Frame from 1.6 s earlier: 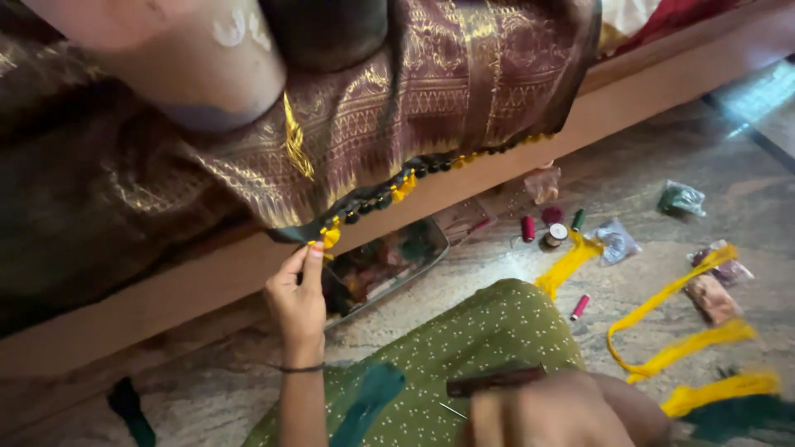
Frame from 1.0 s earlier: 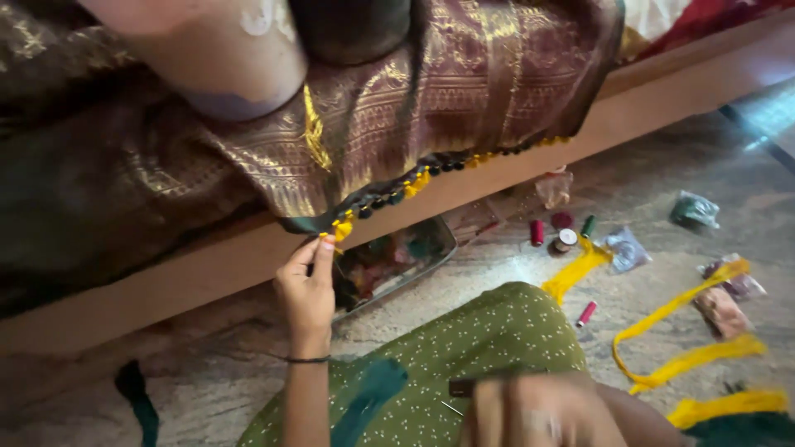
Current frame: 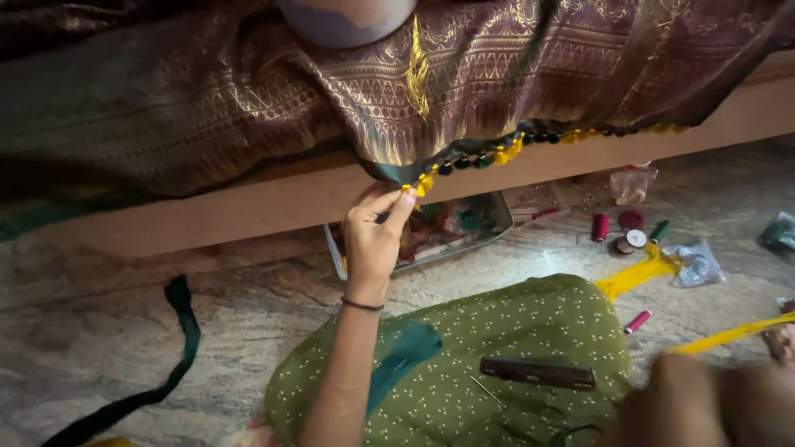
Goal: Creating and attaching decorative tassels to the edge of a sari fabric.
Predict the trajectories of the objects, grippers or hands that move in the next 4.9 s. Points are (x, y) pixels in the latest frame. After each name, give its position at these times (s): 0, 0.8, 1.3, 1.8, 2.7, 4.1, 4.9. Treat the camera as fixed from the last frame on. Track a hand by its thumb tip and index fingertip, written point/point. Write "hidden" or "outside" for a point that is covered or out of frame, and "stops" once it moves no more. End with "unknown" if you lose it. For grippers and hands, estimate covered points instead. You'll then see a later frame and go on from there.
maroon and gold sari with green border: (404, 89) (406, 101) (404, 101) (401, 106) (411, 103) stops
yellow thread tassel: (407, 190) (415, 200) (410, 203) (405, 206) (404, 206) (410, 198) (412, 200)
left hand: (409, 195)/(409, 194) (418, 206)/(422, 208) (408, 216)/(407, 209) (408, 214)/(413, 211) (408, 216)/(415, 214) (412, 212)/(406, 204) (416, 207)/(413, 213)
right hand: (612, 431)/outside (442, 167)/(440, 173) (390, 192)/(374, 186) (436, 213)/(427, 202) (428, 215)/(416, 200) (426, 232)/(409, 206) (436, 196)/(436, 198)

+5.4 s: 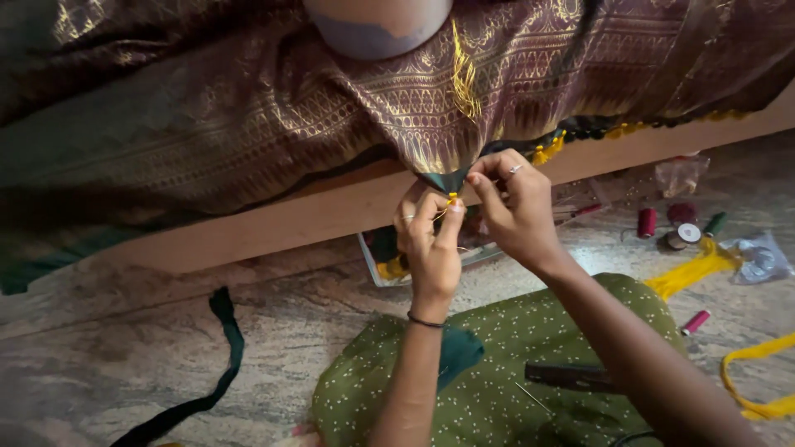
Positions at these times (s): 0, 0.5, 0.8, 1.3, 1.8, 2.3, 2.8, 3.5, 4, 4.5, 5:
maroon and gold sari with green border: (443, 94) (447, 90) (440, 90) (444, 89) (442, 86) (448, 87) (442, 89) (447, 86) (450, 86) (453, 85) (463, 88)
yellow thread tassel: (453, 200) (457, 199) (454, 193) (460, 191) (462, 190) (464, 194) (458, 194) (463, 191) (468, 189) (471, 190) (477, 200)
short thin gold thread: (447, 209) (460, 204) (458, 217) (463, 211) (459, 208) (455, 204) (452, 201) hidden hidden (459, 179) hidden
left hand: (457, 204)/(453, 213) (471, 209)/(441, 207) (448, 203)/(446, 187) (458, 200)/(452, 194) (461, 204)/(461, 198) (458, 200)/(452, 193) (433, 191)/(428, 199) (455, 189)/(453, 185) (454, 189)/(452, 186) (440, 180)/(436, 184) (466, 192)/(484, 212)
right hand: (475, 178)/(477, 180) (470, 190)/(467, 193) (469, 190)/(463, 196) (476, 198)/(477, 194) (480, 193)/(482, 192) (467, 208)/(476, 184) (478, 205)/(478, 207) (472, 188)/(483, 169) (481, 189)/(483, 179) (495, 187)/(501, 180) (502, 175)/(499, 172)

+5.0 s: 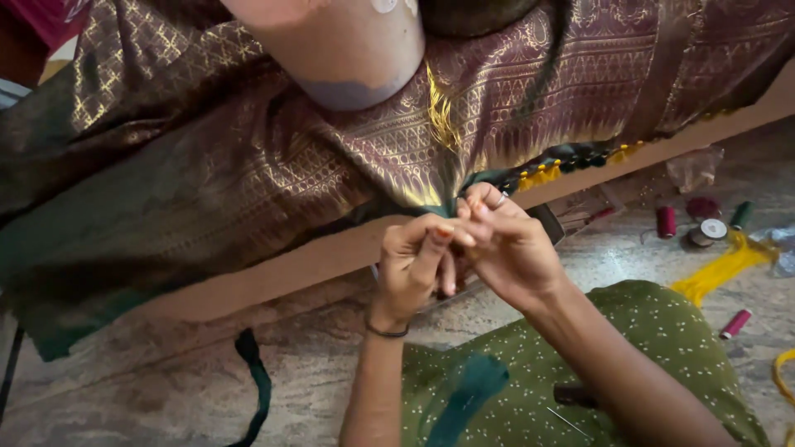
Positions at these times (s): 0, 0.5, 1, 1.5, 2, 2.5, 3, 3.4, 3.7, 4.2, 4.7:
maroon and gold sari with green border: (425, 130) (431, 134) (416, 130) (407, 137) (407, 137) (407, 137) (408, 144) stops
large black-handled scissors: hidden hidden outside (638, 439) (546, 321) (542, 316) (572, 288) (584, 235) (575, 235) (575, 228) (568, 225)
yellow thread tassel: (459, 234) (469, 239) (442, 240) (434, 241) (430, 251) (429, 249) (424, 244) (437, 246) stops
short thin gold thread: hidden hidden hidden hidden hidden hidden hidden (432, 256) (436, 264) (432, 265) (442, 272)
left hand: (441, 229)/(465, 245) (438, 214)/(456, 225) (452, 234)/(426, 238) (407, 244)/(411, 239) (403, 255)/(405, 255) (405, 255)/(408, 255) (416, 235)/(411, 218) (447, 276)/(444, 265) (440, 281)/(445, 277) (434, 282)/(441, 277) (442, 288)/(441, 281)
right hand: (480, 205)/(477, 202) (481, 209)/(481, 209) outside outside (589, 369)/(599, 359) (581, 364)/(603, 367) (617, 340)/(636, 337) (676, 242)/(652, 221) (681, 220)/(635, 209) (678, 211)/(646, 198) (647, 217)/(619, 190)

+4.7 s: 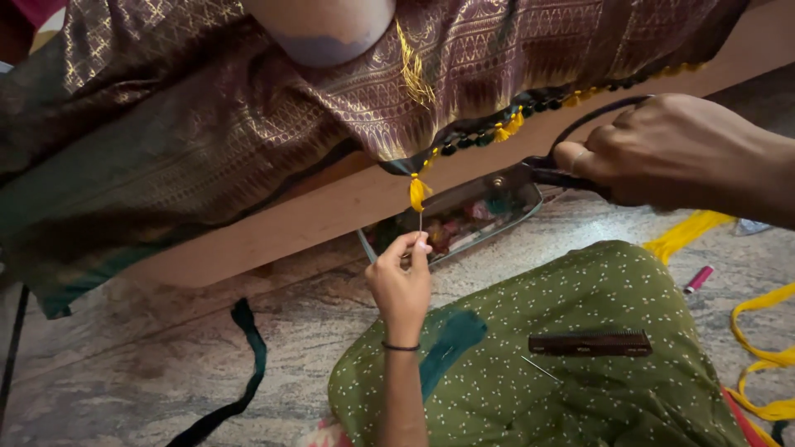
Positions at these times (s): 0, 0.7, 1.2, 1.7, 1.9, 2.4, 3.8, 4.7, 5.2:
maroon and gold sari with green border: (397, 84) (397, 84) (398, 104) (378, 94) (377, 93) (374, 96) (379, 95) (395, 99) (385, 98)
large black-handled scissors: (537, 173) (621, 394) (601, 411) hidden hidden hidden (530, 174) (519, 174) (573, 335)
dark brown comb: (590, 344) (590, 344) (574, 296) (450, 151) (430, 131) (581, 311) (519, 288) stops
yellow thread tassel: (419, 192) (419, 192) (421, 184) (408, 197) (409, 198) (401, 195) (408, 198) (414, 195) (396, 184)
short thin gold thread: (421, 221) (537, 356) (504, 374) stops
left hand: (421, 238)/(421, 233) (524, 362)/(518, 367) (396, 193)/(388, 168) (399, 181)/(415, 184) (398, 179)/(412, 178) (393, 188)/(396, 178) (408, 202)/(423, 200) (416, 204)/(428, 205) (385, 233)/(392, 228)
right hand: (608, 163)/(585, 141) (672, 418)/(644, 390) (573, 319)/(553, 307) (477, 198)/(447, 191) (463, 179)/(426, 167) (577, 336)/(550, 319) (587, 224)/(578, 188) (582, 226)/(596, 190) (613, 394)/(629, 370)

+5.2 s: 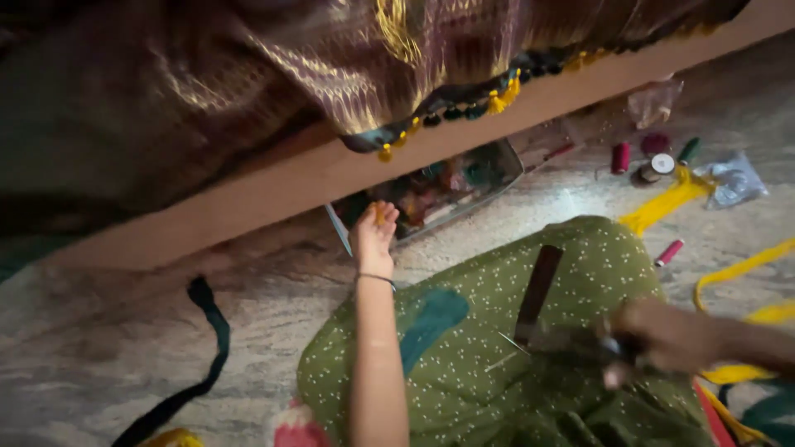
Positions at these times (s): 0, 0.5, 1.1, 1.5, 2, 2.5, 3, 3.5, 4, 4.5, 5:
maroon and gold sari with green border: (373, 52) (373, 52) (364, 66) (360, 65) (359, 64) (364, 64) (375, 62) (369, 67) (363, 70) (368, 67) (360, 65)
large black-handled scissors: (590, 344) (582, 412) (547, 410) (559, 383) stops
yellow thread tassel: (385, 153) (385, 153) (377, 158) (374, 159) (374, 163) (387, 164) (401, 169) (402, 158) (394, 158) (401, 160) (411, 150)
left hand: (372, 210)/(379, 205) (378, 208)/(370, 213) (375, 169)/(373, 162) (375, 167)/(375, 166) (370, 165)/(371, 163) (354, 161)/(368, 154) (391, 162)/(395, 167) (360, 167)/(391, 144) (412, 157)/(416, 148) (416, 156)/(418, 152) (354, 178)/(408, 114)
right hand: (608, 382)/(624, 356) (650, 435)/(611, 411) (604, 421)/(558, 404) (511, 341)/(509, 326) (442, 126)/(431, 126) (414, 143)/(420, 132) (498, 88)/(478, 89) (563, 82)/(539, 65) (496, 119)/(479, 119) (443, 146)/(435, 145) (569, 90)/(533, 93)

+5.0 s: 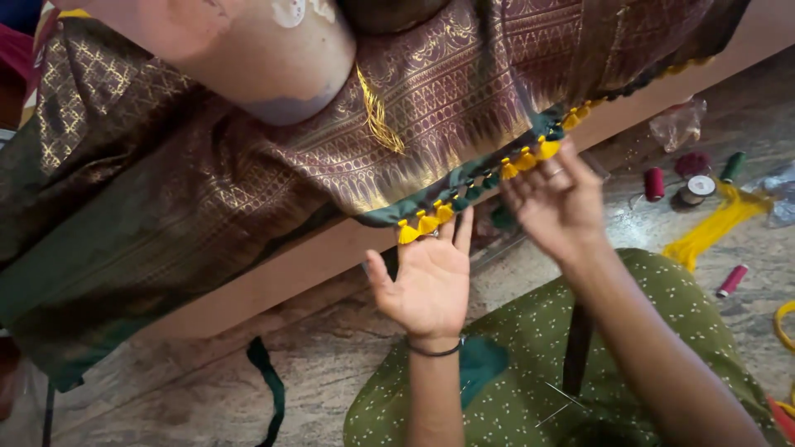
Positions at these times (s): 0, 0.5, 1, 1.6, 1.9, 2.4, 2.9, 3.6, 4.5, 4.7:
maroon and gold sari with green border: (366, 137) (352, 149) (356, 144) (358, 149) (355, 157) (345, 150) (332, 157) stops
yellow thread tassel: (407, 232) (402, 222) (408, 219) (392, 233) (372, 233) stops
left hand: (364, 255)/(409, 186) (405, 221)/(424, 204) (446, 210)/(446, 203) (449, 207)/(446, 216) (436, 212)/(448, 207) (459, 203)/(469, 201) (456, 194)/(474, 191) (481, 181)/(492, 186) (519, 201)/(529, 195) (449, 174)/(501, 157)
right hand: (564, 139)/(530, 144) (645, 101)/(628, 100) (655, 98)/(640, 96) (649, 107)/(646, 115) (717, 79)/(651, 88) (759, 64)/(726, 51) (788, 42)/(741, 23) (792, 60)/(778, 60) outside/(793, 27) outside/(784, 28)

